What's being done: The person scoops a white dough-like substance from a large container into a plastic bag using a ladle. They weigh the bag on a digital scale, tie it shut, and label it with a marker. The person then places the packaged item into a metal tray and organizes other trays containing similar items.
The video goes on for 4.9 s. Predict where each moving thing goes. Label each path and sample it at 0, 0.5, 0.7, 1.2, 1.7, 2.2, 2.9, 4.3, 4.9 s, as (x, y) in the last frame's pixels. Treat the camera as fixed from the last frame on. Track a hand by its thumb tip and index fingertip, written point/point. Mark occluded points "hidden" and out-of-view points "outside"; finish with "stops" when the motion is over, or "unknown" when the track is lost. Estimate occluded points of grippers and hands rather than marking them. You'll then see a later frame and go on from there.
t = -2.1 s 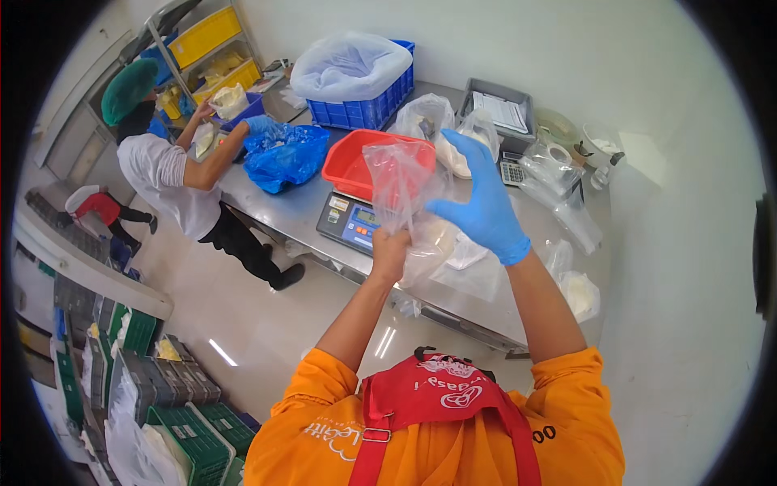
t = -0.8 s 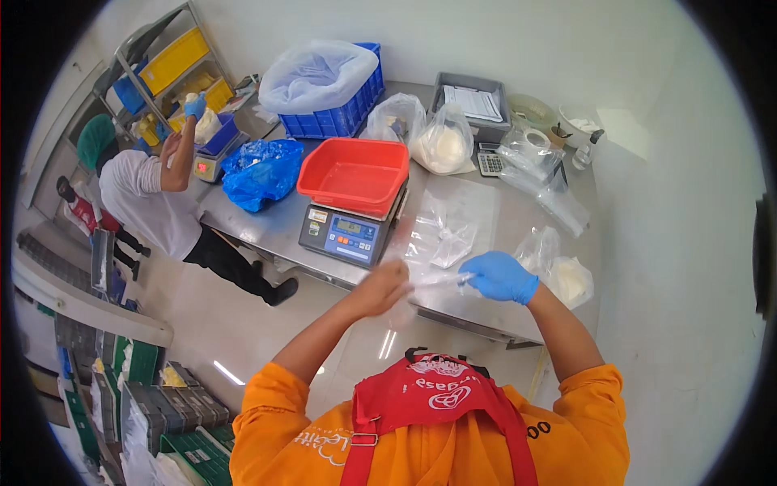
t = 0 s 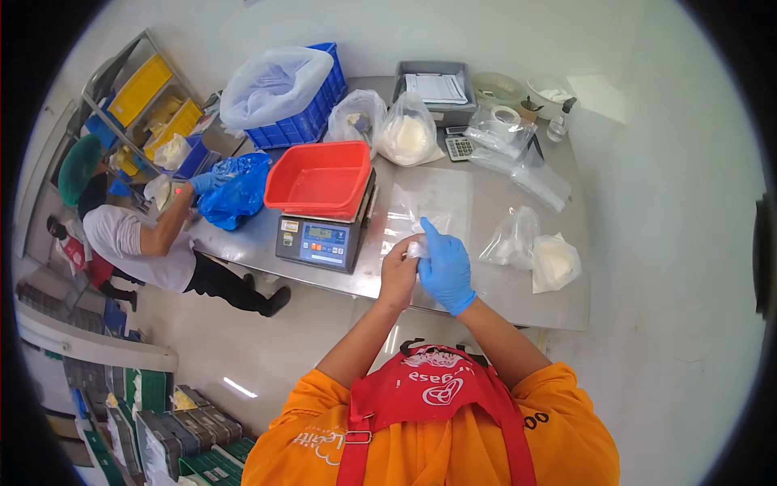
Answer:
small clear bag of cream powder: (414, 255) (432, 267) (454, 283) (447, 263) (429, 244) stops
small clear bag of white powder: (512, 239) (512, 239) (512, 239) (512, 239) (512, 236) (464, 213) (473, 216) (498, 198) (426, 278)
left hand: (416, 250)/(420, 238) (433, 258)/(441, 246) (449, 271)/(458, 257) (435, 248)/(431, 245) (506, 240)/(497, 229) (428, 204)/(427, 192) (433, 187)/(435, 184) (503, 225)/(497, 213) (408, 217)/(471, 224)
right hand: (422, 257)/(420, 220) (436, 270)/(440, 260) (452, 253)/(455, 254) (522, 222)/(521, 221) (528, 216)/(529, 213) (495, 194)/(493, 184) (534, 206)/(537, 196) (508, 197)/(511, 183) (455, 203)/(483, 201)

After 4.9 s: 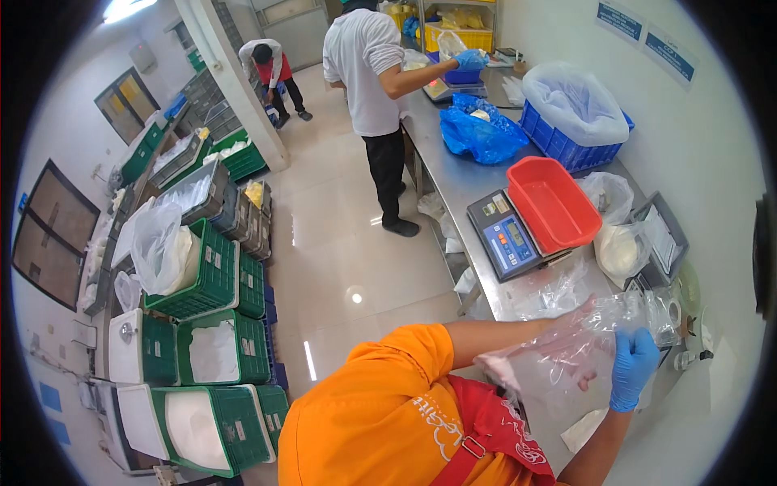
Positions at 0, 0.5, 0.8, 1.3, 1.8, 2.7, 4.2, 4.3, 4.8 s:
small clear bag of white powder: (565, 352) (587, 339) (583, 285) (601, 356) (559, 367) (593, 368) (571, 362) (574, 356) (574, 356)
left hand: (598, 306)/(616, 355) (577, 347)/(574, 349) (600, 279)/(600, 293) (584, 364)/(583, 360) (571, 365)/(554, 368) (586, 364)/(599, 361) (571, 367)/(576, 362) (576, 396)/(578, 392) (596, 426)/(599, 429)
right hand: (621, 331)/(632, 350) (670, 334)/(673, 333) (573, 335)/(596, 314) (668, 334)/(667, 326) (604, 379)/(610, 359) (589, 373)/(624, 358) (602, 441)/(604, 444) (604, 435)/(604, 439) (626, 424)/(625, 419)

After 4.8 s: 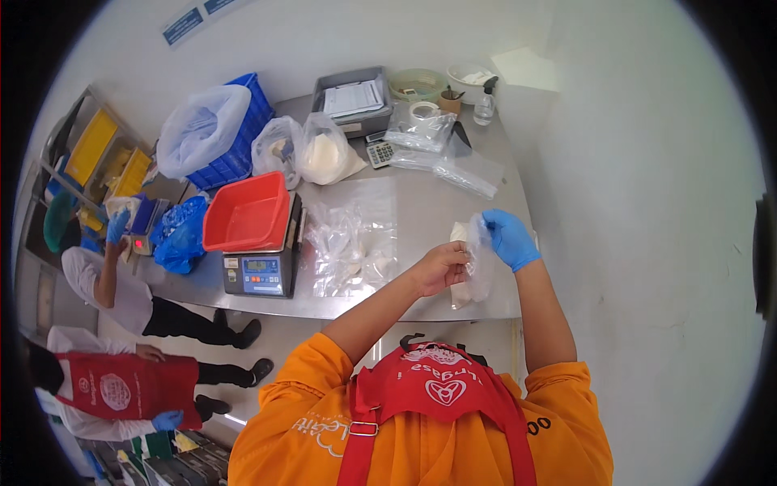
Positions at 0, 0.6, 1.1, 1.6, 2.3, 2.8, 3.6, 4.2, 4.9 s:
large clear bag of cream powder: (467, 262) (429, 269) (416, 270) (416, 269) (359, 333) (366, 306) (404, 278) (404, 237) (445, 313)
left hand: (468, 257)/(477, 251) (415, 277)/(413, 264) (391, 249)/(393, 245) (385, 249)/(389, 238) (380, 177)/(426, 197) (416, 265)/(414, 273) (414, 245)/(420, 241) (407, 255)/(416, 248) (449, 282)/(456, 283)
right hand: (489, 217)/(483, 217) (478, 223)/(479, 222) (436, 251)/(432, 239) (463, 204)/(465, 198) (403, 206)/(425, 204) (440, 179)/(443, 161) (426, 255)/(416, 246) (428, 241)/(428, 217) (447, 251)/(441, 249)

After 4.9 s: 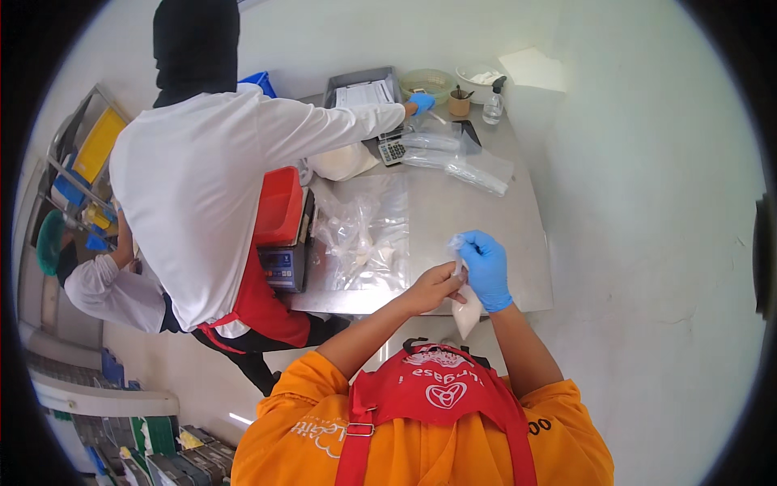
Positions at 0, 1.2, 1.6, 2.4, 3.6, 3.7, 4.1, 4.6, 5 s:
small clear bag of cream powder: (358, 253) (412, 214) (419, 228) stops
large clear bag of cream powder: (465, 301) (487, 256) (492, 252) (492, 252) (492, 252) (492, 252) (508, 259) (473, 274) (437, 277)
white permanent marker: hidden (320, 218) (318, 215) (463, 243) (560, 246) (570, 249) (586, 284) (528, 261) (489, 270)
left hand: (464, 276)/(469, 277) (405, 231)/(398, 207) (335, 232)/(324, 226) (447, 261)/(442, 253) (389, 240)/(386, 223) (445, 273)/(450, 255) (500, 257)/(483, 246) (473, 258)/(479, 263) (442, 257)/(448, 261)
right hand: (462, 246)/(456, 244) (496, 265)/(499, 257) (523, 260)/(525, 250) (451, 240)/(438, 237) (564, 231)/(551, 237) (569, 236)/(559, 238) (573, 278)/(575, 274) (504, 266)/(507, 258) (466, 285)/(467, 279)

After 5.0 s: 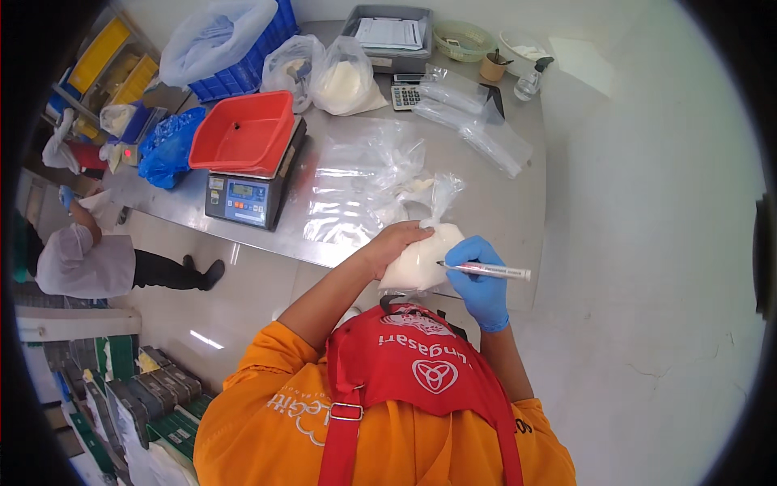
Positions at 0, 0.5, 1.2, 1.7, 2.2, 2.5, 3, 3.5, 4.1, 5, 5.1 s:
small clear bag of white powder: (395, 213) (395, 213) (395, 213) (395, 213) (395, 213) (395, 213) (401, 219) (420, 249) (416, 259) (421, 255) (415, 248)
large clear bag of cream powder: (422, 258) (414, 258) (414, 251) (412, 247) (414, 245) (450, 248) (461, 249) stops
white permanent marker: (486, 269) (479, 277) (486, 266) (493, 264) (494, 264) (551, 271) (561, 288) (511, 267) (471, 281) (512, 280) (536, 289)
left hand: (433, 230)/(439, 235) (424, 231)/(431, 233) (419, 225)/(428, 227) (415, 223)/(426, 224) (417, 223)/(428, 224) (442, 231)/(442, 227) (396, 210)/(387, 198) (436, 223)/(431, 226) (436, 225)/(432, 236) (433, 230)/(423, 221) (417, 229)/(404, 213)
right hand: (452, 272)/(456, 266) (443, 274)/(447, 271) (452, 264)/(455, 262) (456, 264)/(460, 260) (461, 265)/(465, 261) (520, 266)/(527, 262) (534, 278)/(541, 271) (482, 260)/(484, 251) (443, 274)/(442, 269) (481, 278)/(485, 273) (509, 284)/(513, 281)

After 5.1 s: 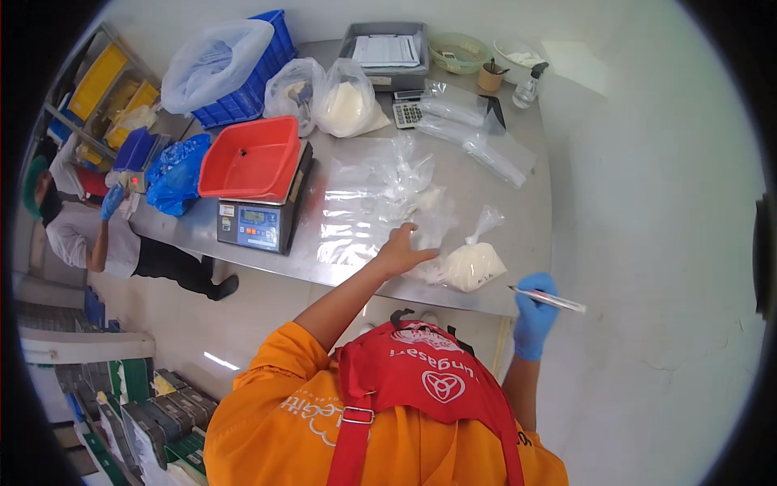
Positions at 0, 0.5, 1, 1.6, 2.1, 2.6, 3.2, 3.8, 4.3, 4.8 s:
small clear bag of cream powder: (425, 198) (433, 190) (375, 178) (413, 265) (420, 263) (418, 266) (412, 267) (364, 236) (375, 238) (388, 240)
small knotted clear bag of white powder: (404, 180) (404, 180) (404, 180) (404, 180) (404, 180) (404, 180) (404, 180) (404, 180) (425, 158) (412, 154)
white permanent marker: (548, 299) (565, 315) (572, 294) (483, 268) (492, 270) (497, 272) (495, 278) (565, 292) (563, 309) (566, 295)
left hand: (428, 246)/(415, 231) (421, 194)/(398, 189) (363, 176)/(360, 156) (424, 234)/(437, 216) (422, 233)/(430, 211) (420, 236)/(435, 216) (408, 240)/(429, 219) (362, 229)/(353, 207) (428, 161)/(409, 161) (420, 167)/(411, 149)
right hand: (521, 295)/(525, 292) (541, 306)/(547, 304) (548, 283)/(553, 280) (447, 271)/(448, 265) (454, 269)/(456, 262) (457, 273)/(459, 266) (453, 276)/(454, 271) (538, 282)/(544, 279) (540, 300)/(546, 297) (541, 281)/(547, 274)

